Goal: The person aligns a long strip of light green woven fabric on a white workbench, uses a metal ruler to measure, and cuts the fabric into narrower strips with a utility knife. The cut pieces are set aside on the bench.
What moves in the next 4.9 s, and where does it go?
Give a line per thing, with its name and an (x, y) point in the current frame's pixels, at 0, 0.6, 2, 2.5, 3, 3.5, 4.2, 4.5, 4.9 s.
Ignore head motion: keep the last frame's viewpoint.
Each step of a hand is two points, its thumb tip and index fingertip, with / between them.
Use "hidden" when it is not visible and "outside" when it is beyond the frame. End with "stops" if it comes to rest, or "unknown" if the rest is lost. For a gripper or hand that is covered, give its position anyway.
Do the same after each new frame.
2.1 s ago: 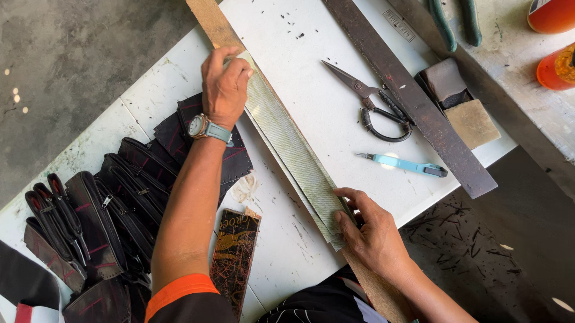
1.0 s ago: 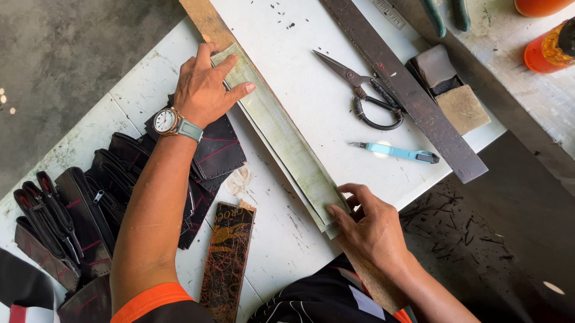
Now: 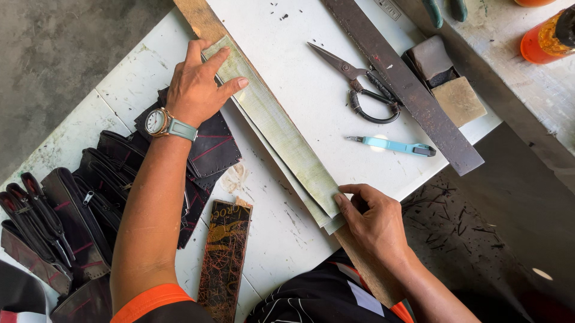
light green fabric strips: (274, 134) (278, 131) (283, 135) (282, 131) (286, 134) (291, 138) (281, 122) (282, 120) (280, 128)
left hand: (245, 85)/(225, 51) (225, 42)/(221, 44) (304, 175)/(293, 150) (300, 173)/(291, 149) (302, 176)/(292, 152) (300, 177)/(289, 153) (301, 169)/(291, 145) (304, 174)/(293, 149) (299, 169)/(292, 146)
right hand: (340, 200)/(345, 192) (340, 198)/(346, 192) (251, 92)/(253, 62) (279, 44)/(287, 35) (239, 38)/(253, 10) (204, 31)/(213, 3) (318, 116)/(338, 85) (315, 125)/(331, 89) (315, 224)/(317, 185)

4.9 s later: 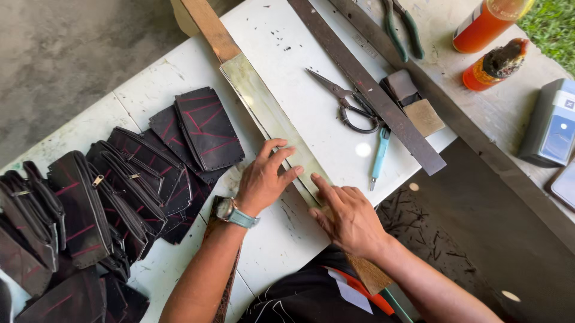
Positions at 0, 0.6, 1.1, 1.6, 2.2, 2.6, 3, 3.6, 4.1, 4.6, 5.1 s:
light green fabric strips: (281, 136) (288, 138) (282, 141) (283, 143) (276, 161) stops
long dark metal ruler: (358, 72) (358, 72) (355, 80) (339, 80) (330, 95) (276, 132) (275, 132) (273, 131) stops
left hand: (298, 169)/(292, 151) (255, 112)/(237, 97) (259, 119)/(242, 101) (257, 125)/(234, 105) (231, 106)/(225, 96) (251, 92)/(236, 74) (257, 100)/(245, 82) (258, 101)/(247, 84) (259, 104)/(245, 87) (263, 108)/(241, 88) (241, 106)/(230, 90)
right hand: (313, 213)/(316, 177) (332, 240)/(337, 204) (419, 184)/(426, 134) (390, 188)/(403, 152) (396, 222)/(401, 177) (348, 261)/(357, 209) (333, 256)/(348, 209) (331, 255)/(344, 205) (328, 260)/(344, 208) (335, 262)/(344, 212) (337, 259)/(345, 212)

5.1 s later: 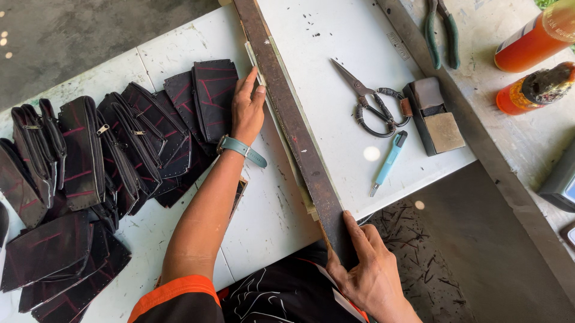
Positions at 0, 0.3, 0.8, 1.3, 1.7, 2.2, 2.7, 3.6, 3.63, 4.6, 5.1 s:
left hand: (263, 85)/(255, 67) (264, 87)/(258, 68) (264, 92)/(259, 78) (268, 97)/(259, 78) (270, 97)/(260, 77) (268, 98)/(260, 77) (267, 98)/(259, 76) (269, 98)/(253, 73) (270, 97)/(252, 72) (268, 98)/(259, 76) (269, 96)/(263, 77)
right hand: (330, 254)/(348, 209) (327, 254)/(345, 208) (335, 250)/(352, 208) (332, 251)/(351, 206) (333, 251)/(351, 206) (327, 256)/(350, 210) (328, 254)/(348, 205) (322, 240)/(342, 193) (324, 242)/(345, 193) (328, 254)/(348, 206) (327, 249)/(347, 204)

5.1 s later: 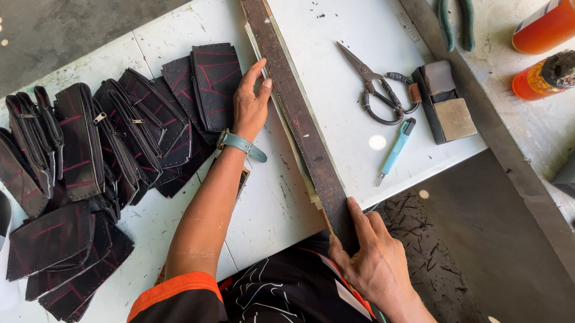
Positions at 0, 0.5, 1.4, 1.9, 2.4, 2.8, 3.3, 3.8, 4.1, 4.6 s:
left hand: (271, 80)/(264, 60) (282, 110)/(265, 85) (284, 123)/(267, 96) (303, 159)/(278, 122) (303, 166)/(279, 126) (300, 136)/(279, 99) (314, 155)/(302, 110) (317, 151)/(304, 107) (320, 147)/(305, 103) (304, 115)/(294, 81)
right hand: (332, 241)/(352, 195) (331, 242)/(352, 195) (331, 240)/(351, 200) (331, 240)/(350, 201) (327, 242)/(350, 204) (328, 240)/(352, 204) (328, 242)/(343, 205) (351, 217)/(370, 185) (355, 193)/(372, 168) (414, 173)/(395, 157)

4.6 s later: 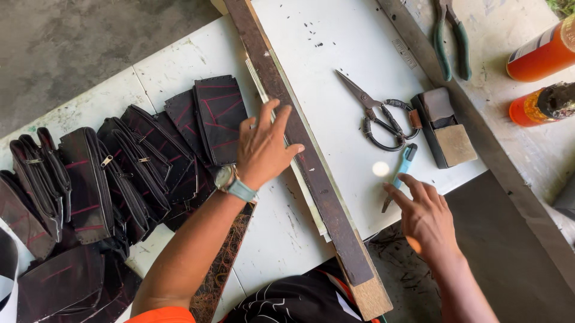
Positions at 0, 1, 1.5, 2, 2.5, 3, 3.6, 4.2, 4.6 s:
light blue utility knife: (400, 175) (336, 115) (289, 64) (287, 70) (303, 102) (310, 119) (319, 149) (330, 170) (346, 212)
left hand: (298, 147)/(288, 113) (279, 104)/(266, 64) (274, 108)/(257, 57) (275, 108)/(257, 57) (280, 111)/(259, 60) (283, 103)/(269, 89) (306, 164)/(279, 116) (322, 207)/(294, 158) (307, 197)/(299, 177)
right hand: (405, 201)/(387, 186) (321, 93)/(319, 104) (276, 54)/(293, 64) (276, 65)/(290, 73) (285, 88)/(301, 97) (297, 113)/(315, 124) (311, 148)/(328, 154) (320, 169)/(339, 176) (338, 210)/(357, 218)

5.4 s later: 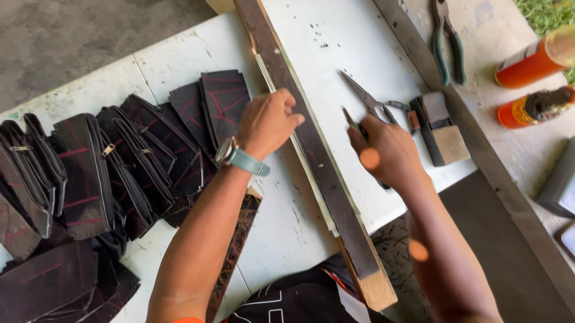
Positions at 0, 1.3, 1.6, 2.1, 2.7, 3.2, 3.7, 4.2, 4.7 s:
light green fabric strips: (299, 148) (299, 148) (299, 148) (299, 148) (299, 148) (299, 148) (299, 148) (299, 148) (307, 176)
long dark metal ruler: (305, 133) (300, 120) (300, 122) (301, 122) (301, 120) (302, 120) (299, 121) (304, 131) (304, 149)
light blue utility knife: (362, 139) (296, 68) (299, 72) (321, 48) (306, 77) (308, 85) (319, 112) (331, 147) (330, 145)
left hand: (305, 120)/(292, 103) (289, 107)/(267, 60) (290, 107)/(267, 60) (291, 110)/(266, 55) (291, 109)/(267, 58) (290, 108)/(267, 59) (290, 109)/(265, 60) (290, 109)/(281, 83) (297, 142)/(287, 127)
right hand: (349, 131)/(362, 140) (280, 53)/(292, 63) (282, 59)/(297, 71) (303, 25)/(315, 37) (286, 62)/(302, 73) (288, 71)/(304, 82) (298, 96)/(311, 106) (318, 138)/(332, 148) (315, 139)/(329, 147)

